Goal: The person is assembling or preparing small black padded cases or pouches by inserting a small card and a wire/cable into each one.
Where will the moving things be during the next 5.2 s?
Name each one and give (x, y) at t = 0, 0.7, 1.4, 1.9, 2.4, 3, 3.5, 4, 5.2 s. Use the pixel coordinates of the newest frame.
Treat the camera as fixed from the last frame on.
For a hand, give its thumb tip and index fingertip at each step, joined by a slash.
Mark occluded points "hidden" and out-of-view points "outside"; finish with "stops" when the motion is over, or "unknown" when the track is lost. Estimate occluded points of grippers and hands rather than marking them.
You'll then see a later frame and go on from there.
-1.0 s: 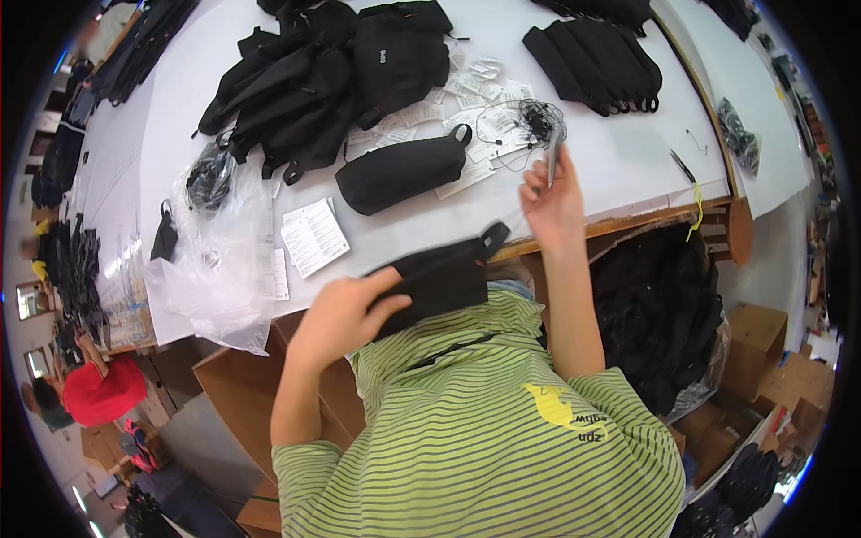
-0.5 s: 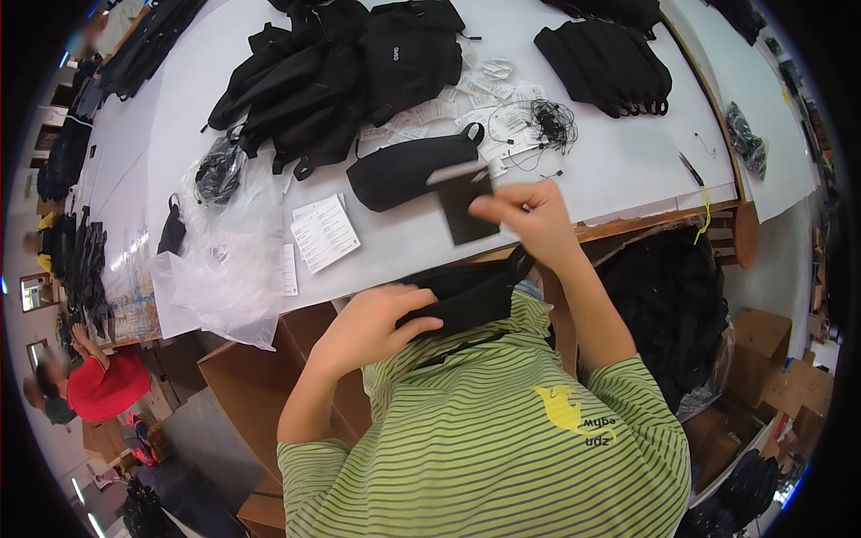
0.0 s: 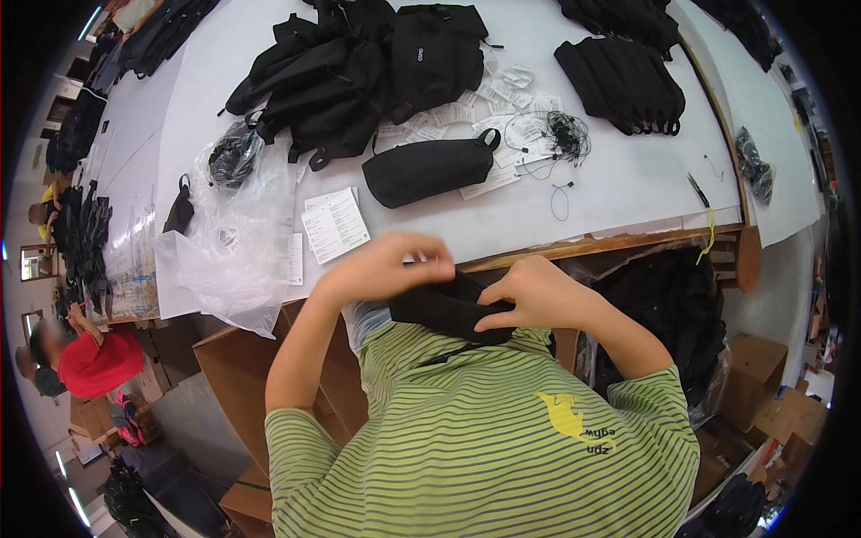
black zippered pouch: (451, 307) (468, 242) (393, 195) (454, 235) (415, 222) (379, 198) (457, 208) (699, 69) hidden
printed tag cards: (335, 225) (335, 225) (335, 225) (335, 225) (335, 225) (335, 225) (335, 225) (335, 225) (307, 231)
left hand: (450, 273)/(445, 269) (416, 120)/(410, 115) (409, 201)/(394, 182) (461, 233)/(448, 208) (411, 204)/(420, 193) (337, 201)/(357, 183) (396, 222)/(382, 194) (311, 233)/(291, 220) (301, 247)/(274, 238)
right hand: (484, 331)/(488, 309) (515, 276)/(520, 259) (468, 217)/(473, 210) (502, 172)/(487, 151) (457, 234)/(464, 224) (464, 256)/(472, 218) (512, 223)/(508, 200) (712, 103)/(710, 97) (555, 194)/(562, 187)

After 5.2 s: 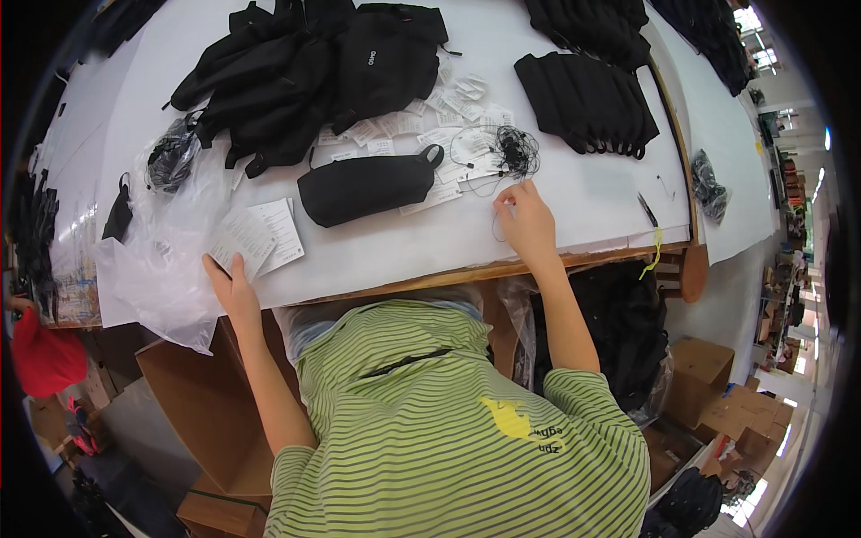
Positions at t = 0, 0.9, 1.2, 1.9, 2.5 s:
black zippered pouch: (367, 187) (367, 187) (367, 187) (367, 187) (365, 207)
printed tag cards: (242, 242) (352, 269) (363, 279) (417, 264) (509, 261)
thin black tag cord: (499, 222) (369, 245) (383, 255) (419, 225) (502, 229)
left hand: (237, 255)/(210, 245) (363, 266)/(361, 248) (380, 281)/(385, 259) (402, 218)/(400, 222) (437, 228)/(436, 213)
right hand: (499, 209)/(507, 202) (387, 248)/(394, 220) (402, 256)/(404, 246) (421, 235)/(420, 240) (493, 233)/(494, 232)

